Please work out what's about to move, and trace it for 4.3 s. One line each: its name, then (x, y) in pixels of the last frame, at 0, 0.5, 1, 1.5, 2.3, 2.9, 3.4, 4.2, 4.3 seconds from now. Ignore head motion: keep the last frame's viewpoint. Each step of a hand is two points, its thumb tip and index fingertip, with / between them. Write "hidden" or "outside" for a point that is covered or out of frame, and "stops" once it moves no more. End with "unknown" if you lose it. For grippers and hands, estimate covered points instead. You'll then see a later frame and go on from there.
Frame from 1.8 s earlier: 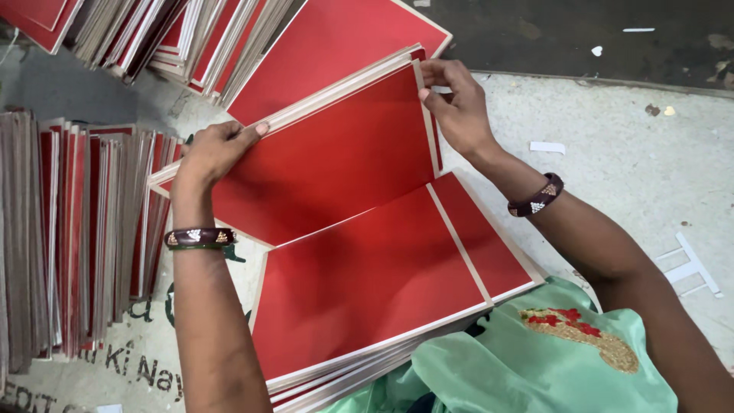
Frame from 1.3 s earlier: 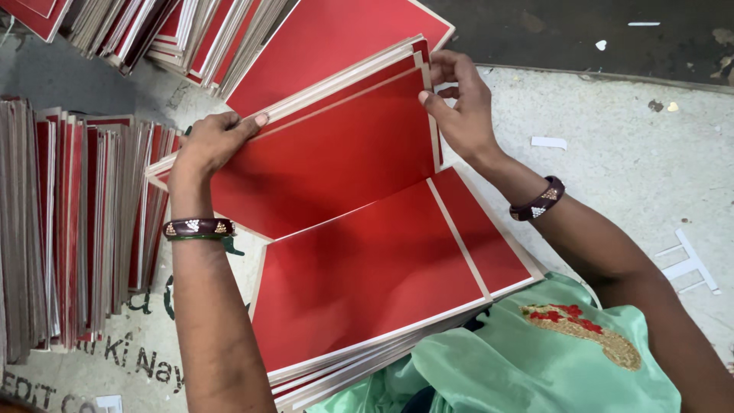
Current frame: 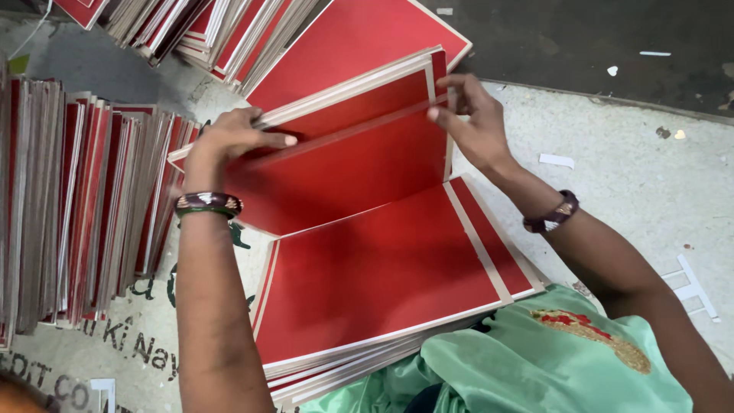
bundle of red boards: (327, 128) (331, 148) (329, 148) (332, 120) (340, 119) (338, 111) (338, 140) (334, 115) (334, 115)
red board with pale border: (333, 178) (366, 292) (375, 274) (375, 274) (375, 274) (375, 274) (375, 274) hidden hidden
red board with pale border: hidden hidden hidden (332, 169) (339, 175) (333, 169) (347, 204) (330, 297) (330, 297)
left hand: (295, 138)/(261, 118) (278, 109)/(261, 114) (281, 115)/(263, 128) (281, 113)/(268, 119) (306, 142)/(276, 112) (302, 138)/(280, 124) (303, 122)/(280, 116) (292, 146)/(261, 110) (291, 137)/(264, 112)
right hand: (435, 116)/(439, 98) (527, 293)/(496, 305) (435, 94)/(430, 69) (442, 101)/(447, 95) (461, 95)/(444, 84) (451, 90)/(439, 86) (460, 157)/(465, 156) (421, 149)/(416, 100) (416, 146)/(417, 113)

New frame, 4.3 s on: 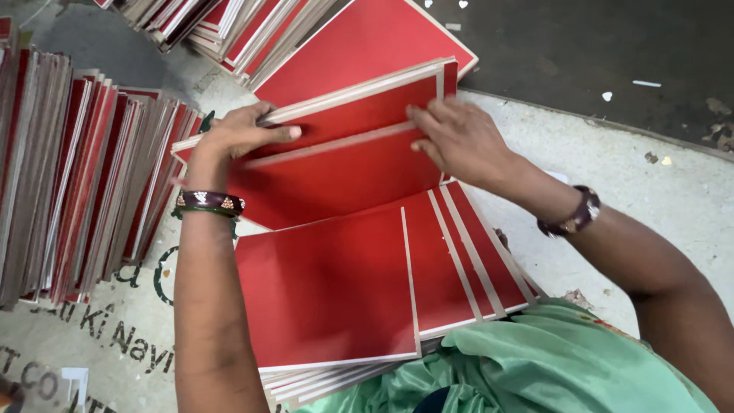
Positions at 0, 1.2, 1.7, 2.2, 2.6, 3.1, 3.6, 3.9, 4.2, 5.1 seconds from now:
bundle of red boards: (338, 117) (332, 112) (337, 123) (343, 144) (344, 149) (343, 149) (338, 138) (342, 142) (340, 147) (332, 148)
red board with pale border: (330, 178) (323, 307) (323, 307) (323, 307) (323, 307) (323, 307) (323, 307) hidden hidden hidden
red board with pale border: hidden (330, 171) (323, 185) (332, 219) (346, 222) (336, 230) (345, 250) (340, 336) (348, 288) (348, 288)
left hand: (295, 134)/(269, 108) (295, 132)/(292, 127) (300, 132)/(282, 104) (291, 99)/(283, 112) (288, 103)/(280, 119) (290, 110)/(282, 126) (292, 95)/(285, 110) (294, 97)/(286, 109) (295, 106)/(284, 112) (293, 106)/(276, 114)
right hand: (417, 152)/(421, 120) (416, 133)/(399, 87) (419, 129)/(418, 122) (427, 198)/(426, 192) (422, 200)/(419, 200) (429, 209)/(425, 195) (459, 259)/(450, 245) (475, 365)/(465, 341) (413, 215)/(405, 201) (445, 123)/(443, 82)

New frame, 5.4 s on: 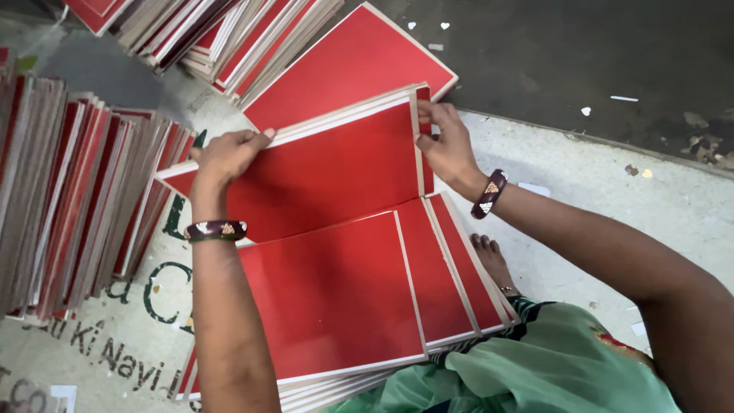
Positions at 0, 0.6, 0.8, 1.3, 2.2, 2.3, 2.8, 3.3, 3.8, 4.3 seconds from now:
red board with pale border: hidden hidden hidden (317, 183) (320, 252) (321, 267) (345, 294) stops
left hand: (272, 133)/(260, 143) (269, 140)/(258, 150) (269, 141)/(258, 151) (267, 144)/(255, 151) (265, 145)/(258, 153) (264, 145)/(256, 152) (267, 146)/(254, 147) stops
right hand: (418, 139)/(413, 105) (413, 149)/(411, 118) (406, 147)/(412, 117) (412, 140)/(420, 116) (406, 239)/(403, 244) (407, 273)/(403, 281) (405, 166)/(397, 148) (409, 135)/(412, 114) (400, 159)/(410, 119) (406, 159)/(408, 135)

